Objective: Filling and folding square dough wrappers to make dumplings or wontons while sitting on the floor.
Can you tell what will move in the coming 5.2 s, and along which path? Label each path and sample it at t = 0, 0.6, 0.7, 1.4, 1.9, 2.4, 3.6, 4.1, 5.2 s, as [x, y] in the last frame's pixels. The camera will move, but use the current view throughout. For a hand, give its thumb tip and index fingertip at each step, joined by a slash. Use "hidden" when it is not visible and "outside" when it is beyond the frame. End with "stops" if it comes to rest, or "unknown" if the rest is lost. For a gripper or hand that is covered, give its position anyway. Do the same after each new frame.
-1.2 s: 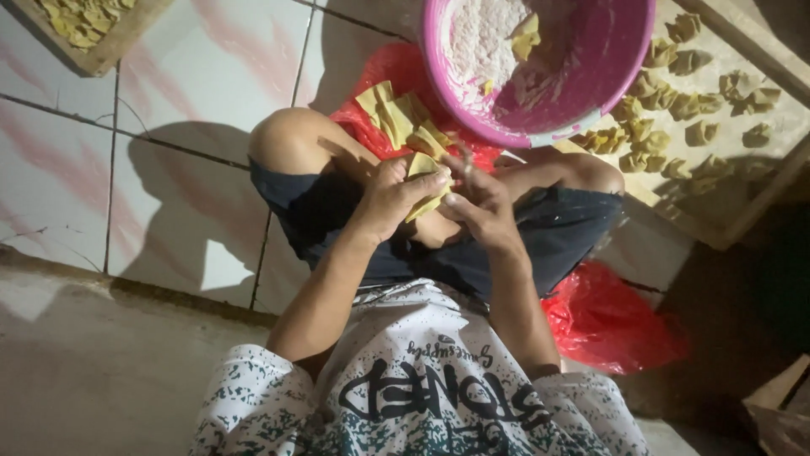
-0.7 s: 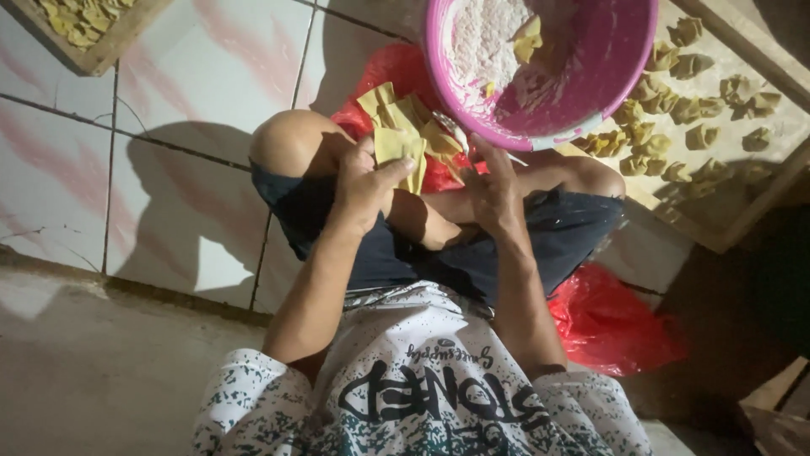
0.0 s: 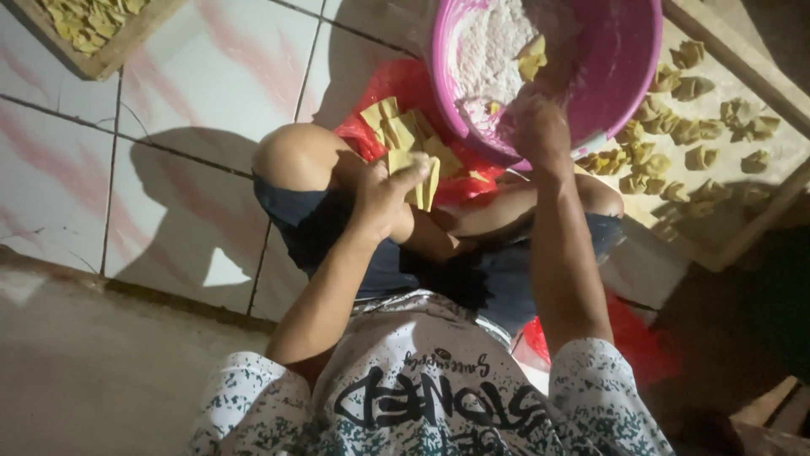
metal fork: [471, 126] [474, 104] [471, 104] [464, 158] [507, 124] [486, 127] [549, 181] [555, 197] [630, 244]
yellow square dough wrapper: [415, 176] [419, 159] [418, 154] [424, 142] [422, 150] [422, 155] [473, 205] [497, 212] hidden
left hand: [424, 165]/[427, 156] [411, 139]/[412, 141] [403, 127]/[409, 130] [398, 117]/[414, 111] [398, 127]/[408, 120] [404, 135]/[407, 129] [468, 178]/[468, 183] [487, 213]/[486, 207] [472, 196]/[469, 152]
right hand: [510, 117]/[509, 128] [486, 124]/[477, 114] [489, 125]/[479, 110] [484, 194]/[484, 176] [513, 162]/[514, 146] [496, 140]/[496, 143] [493, 198]/[500, 188] [497, 216]/[503, 208] [650, 238]/[664, 237]

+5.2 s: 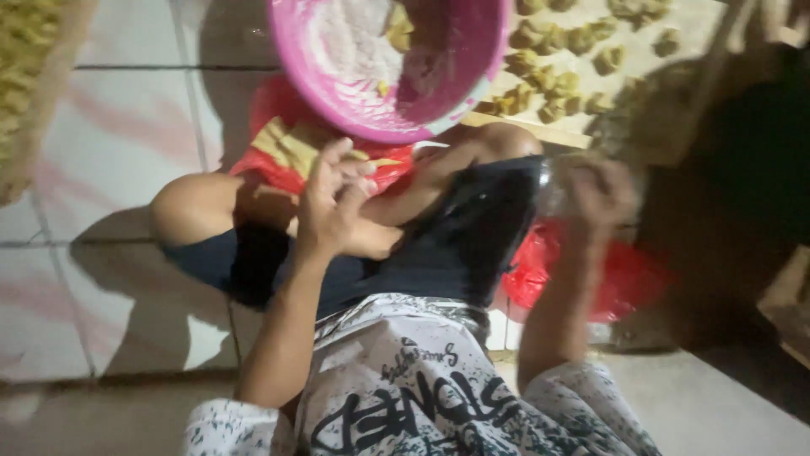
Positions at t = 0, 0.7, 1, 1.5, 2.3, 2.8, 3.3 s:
metal fork: [554, 177] [563, 122] [483, 121] [384, 120] [407, 91] [353, 97] [355, 129]
yellow square dough wrapper: hidden [336, 155] [338, 168] [355, 177] [304, 147] [303, 135] [322, 122]
left hand: [369, 185]/[351, 144] [346, 166]/[347, 156] [332, 167]/[335, 164] [355, 185]/[346, 190] [301, 136]/[298, 156] [289, 118]/[296, 134] [297, 117]/[305, 117]
right hand: [571, 165]/[583, 159] [522, 158]/[534, 140] [462, 174]/[463, 173] [378, 170]/[377, 150] [410, 101]/[424, 104] [377, 111]/[363, 101] [386, 148]/[417, 157]

